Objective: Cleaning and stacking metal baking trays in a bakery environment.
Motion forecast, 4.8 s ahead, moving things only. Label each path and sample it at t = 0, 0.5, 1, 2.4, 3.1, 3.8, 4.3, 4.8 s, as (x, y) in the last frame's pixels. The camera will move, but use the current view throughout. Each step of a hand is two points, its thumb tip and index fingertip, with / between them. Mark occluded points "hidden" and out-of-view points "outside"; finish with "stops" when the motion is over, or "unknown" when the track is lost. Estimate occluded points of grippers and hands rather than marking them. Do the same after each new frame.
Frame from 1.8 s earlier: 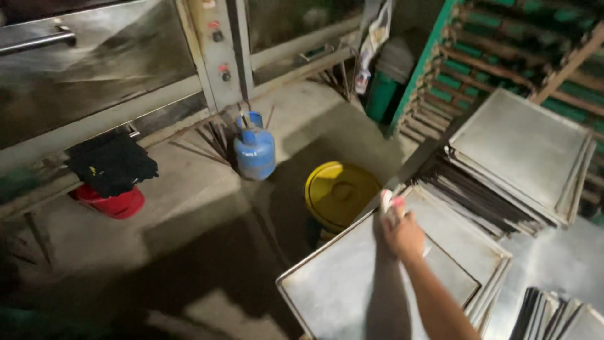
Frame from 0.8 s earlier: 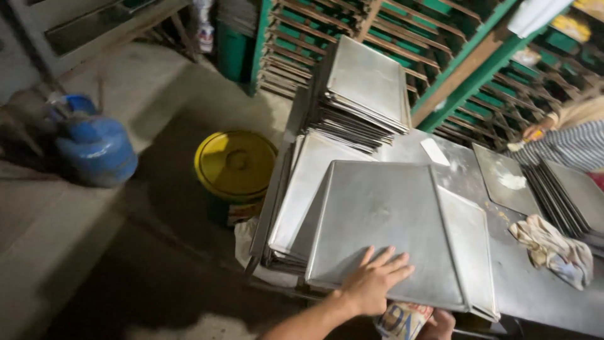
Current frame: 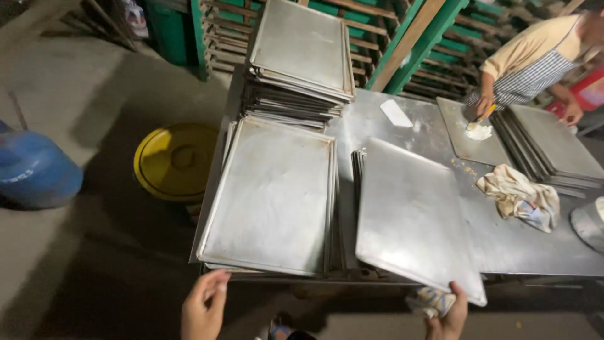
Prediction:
red and white wiping cloth: (430, 301) (475, 304) (409, 241) (298, 159) (298, 157) (244, 255) (255, 121) (246, 143)
metal baking tray: (413, 217) (435, 213) (417, 208) stops
metal baking tray: (272, 196) (272, 196) (272, 196) (275, 208) (272, 208) (272, 198) (269, 210) (275, 214)
left hand: (227, 282)/(228, 270) (265, 264)/(271, 270) (262, 268)/(270, 276) (269, 279)/(256, 269) (268, 274)/(256, 263) (269, 284)/(263, 281) (264, 286)/(257, 277) (268, 276)/(264, 273)
right hand: (454, 285)/(443, 280) (475, 273)/(468, 281) (402, 244)/(404, 246) (313, 168)/(303, 155) (305, 171)/(300, 157) (251, 268)/(249, 249) (257, 133)/(259, 123) (251, 155)/(249, 141)

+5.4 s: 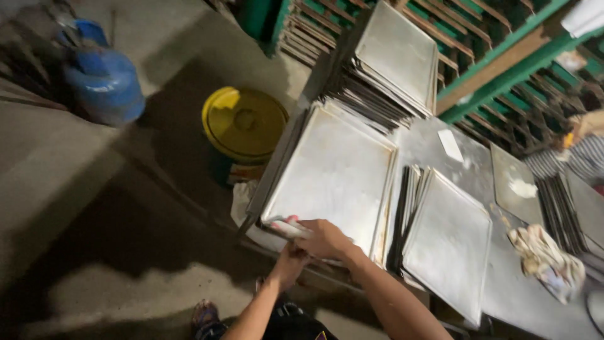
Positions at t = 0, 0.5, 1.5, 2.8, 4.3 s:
red and white wiping cloth: (293, 229) (366, 265) (386, 151) (325, 144) (310, 208)
metal baking tray: (332, 181) (334, 180) (325, 191) (329, 192) (322, 176)
left hand: (315, 253)/(310, 237) (312, 239)/(308, 237) (302, 238)/(298, 240) (295, 237)/(291, 235) (284, 214)/(303, 209)
right hand: (300, 241)/(295, 223) (366, 275)/(369, 264) (379, 159)/(387, 145) (327, 157)/(331, 139) (317, 230)/(316, 208)

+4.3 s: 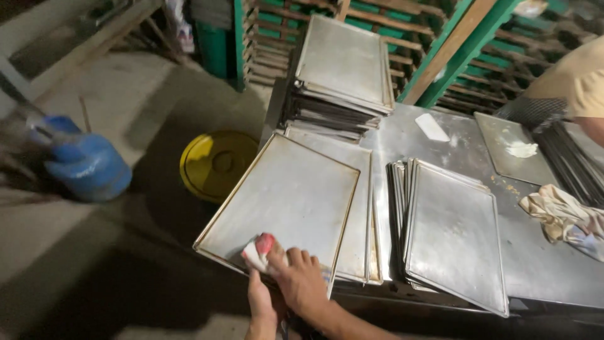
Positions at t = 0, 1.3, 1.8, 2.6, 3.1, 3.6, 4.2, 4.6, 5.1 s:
red and white wiping cloth: (263, 254) (232, 274) (270, 163) (259, 224) (373, 306) (450, 339) (506, 330) (556, 297) (299, 220)
metal baking tray: (283, 210) (293, 220) (291, 218) (289, 215) (363, 196) (446, 234) (474, 217) (441, 206) (441, 206)
metal baking tray: (347, 203) (347, 203) (347, 203) (347, 203) (347, 203) (347, 203) (347, 203) (347, 203) (305, 195)
left hand: (250, 262)/(271, 250) (285, 293)/(284, 269) unknown
right hand: (277, 276)/(269, 253) (255, 298)/(237, 275) (276, 174)/(275, 158) (268, 244)/(269, 211) (391, 270)/(397, 266) (479, 311)/(467, 304) (515, 291)/(500, 297) (515, 279)/(525, 287) (298, 236)/(302, 217)

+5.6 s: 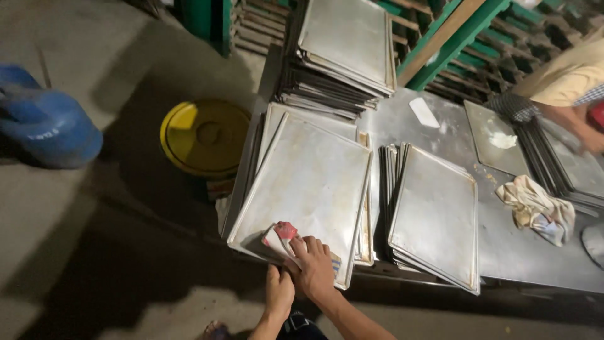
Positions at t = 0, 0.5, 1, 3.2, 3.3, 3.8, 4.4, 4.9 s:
red and white wiping cloth: (286, 241) (327, 175) (339, 137) (258, 156) (249, 185) (303, 260) (348, 212) (367, 144)
metal baking tray: (305, 196) (302, 206) (295, 212) hidden (299, 194) (301, 188) (301, 198) (297, 201)
left hand: (287, 265)/(286, 251) (283, 268)/(281, 266) (282, 268)/(271, 259) unknown
right hand: (287, 261)/(293, 239) (332, 188)/(334, 172) (342, 147)/(344, 132) (258, 165)/(260, 154) (252, 195)/(255, 182) (304, 271)/(308, 263) (352, 220)/(356, 211) (361, 154)/(369, 138)

